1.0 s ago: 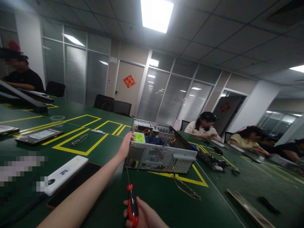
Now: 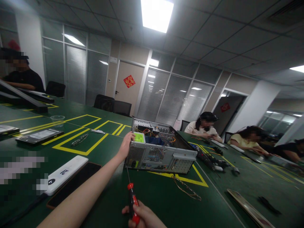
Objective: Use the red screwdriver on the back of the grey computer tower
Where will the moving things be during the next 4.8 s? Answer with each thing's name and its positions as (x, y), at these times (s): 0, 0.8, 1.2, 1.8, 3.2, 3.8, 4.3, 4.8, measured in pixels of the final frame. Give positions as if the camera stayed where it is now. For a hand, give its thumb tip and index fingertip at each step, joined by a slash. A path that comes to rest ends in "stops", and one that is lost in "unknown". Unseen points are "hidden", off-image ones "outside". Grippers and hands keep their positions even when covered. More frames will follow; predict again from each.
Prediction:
red and black screwdriver: (132, 195) (131, 195) (130, 195) (137, 200) (146, 197) stops
right hand: (135, 204)/(131, 202) (134, 196)/(128, 202) (137, 199)/(130, 202) (137, 211)/(131, 208) (140, 194)/(143, 198) (148, 188)/(142, 196) (145, 191)/(141, 196) (145, 191)/(142, 198)

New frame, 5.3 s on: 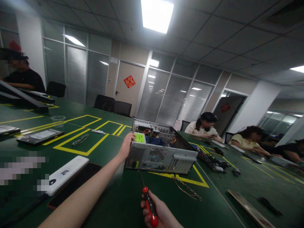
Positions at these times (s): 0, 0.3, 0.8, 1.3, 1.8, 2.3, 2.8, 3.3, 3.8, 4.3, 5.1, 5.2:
red and black screwdriver: (147, 198) (147, 197) (148, 197) (148, 197) (148, 197) (148, 197) (147, 198) (148, 197) (147, 197) (152, 185) (153, 181) (153, 181)
right hand: (148, 190)/(143, 199) (146, 193)/(142, 199) (145, 192)/(143, 197) (149, 191)/(143, 196) (148, 190)/(143, 197) (145, 190)/(145, 196) (149, 189)/(141, 194) (145, 190)/(146, 192) (147, 190)/(143, 195) (153, 187)/(149, 182) (156, 189)/(152, 177) (157, 189)/(152, 177)

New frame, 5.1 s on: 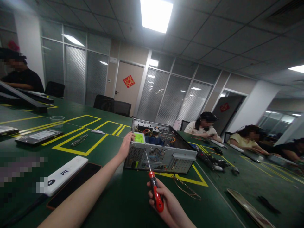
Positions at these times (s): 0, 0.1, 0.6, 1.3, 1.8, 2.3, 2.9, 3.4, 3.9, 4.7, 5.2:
right hand: (156, 189)/(152, 177) (156, 188)/(152, 177) (162, 202)/(152, 176) (161, 196)/(150, 180) (160, 201)/(149, 189) (158, 200)/(147, 186) (157, 203)/(148, 194) (159, 198)/(150, 184) (153, 207)/(142, 187) (160, 194)/(147, 183) (161, 192)/(151, 181)

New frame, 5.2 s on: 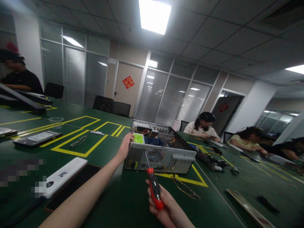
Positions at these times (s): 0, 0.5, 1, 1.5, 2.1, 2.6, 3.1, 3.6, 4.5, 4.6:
red and black screwdriver: (152, 178) (152, 180) (140, 181) (132, 181) (133, 179) (132, 178) (137, 175) (131, 176) (131, 180) (129, 179)
right hand: (160, 193)/(150, 182) (155, 190)/(149, 178) (133, 197)/(139, 178) (126, 202)/(132, 180) (127, 196)/(133, 179) (136, 201)/(125, 186) (141, 194)/(134, 192) (138, 202)/(129, 184) (133, 203)/(127, 189) (130, 204)/(124, 189)

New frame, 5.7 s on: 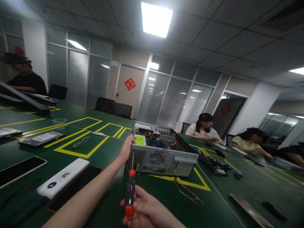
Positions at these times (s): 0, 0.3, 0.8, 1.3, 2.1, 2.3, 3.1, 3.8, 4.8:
red and black screwdriver: (132, 181) (139, 179) (131, 181) (140, 179) (140, 184) (141, 182) (140, 182) (141, 181) (150, 181)
right hand: (134, 206)/(127, 189) (138, 197)/(135, 194) (134, 204)/(127, 189) (141, 194)/(137, 189) (142, 200)/(133, 192) (143, 196)/(135, 190) (142, 195)/(134, 191) (142, 193)/(135, 188) (152, 178)/(145, 185)

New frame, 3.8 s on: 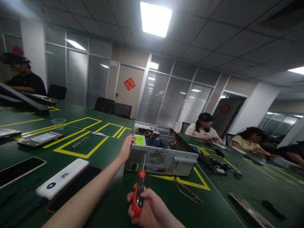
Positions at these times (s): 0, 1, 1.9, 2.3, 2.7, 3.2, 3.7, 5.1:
red and black screwdriver: (141, 181) (150, 181) (150, 181) (147, 182) (149, 181) (148, 181) (150, 181) (140, 181)
right hand: (142, 193)/(135, 188) (152, 178)/(145, 185) (152, 179)/(147, 186) (150, 180)/(141, 187) (149, 179)/(144, 186) (149, 178)/(144, 186) (152, 177)/(146, 184) (143, 177)/(135, 184)

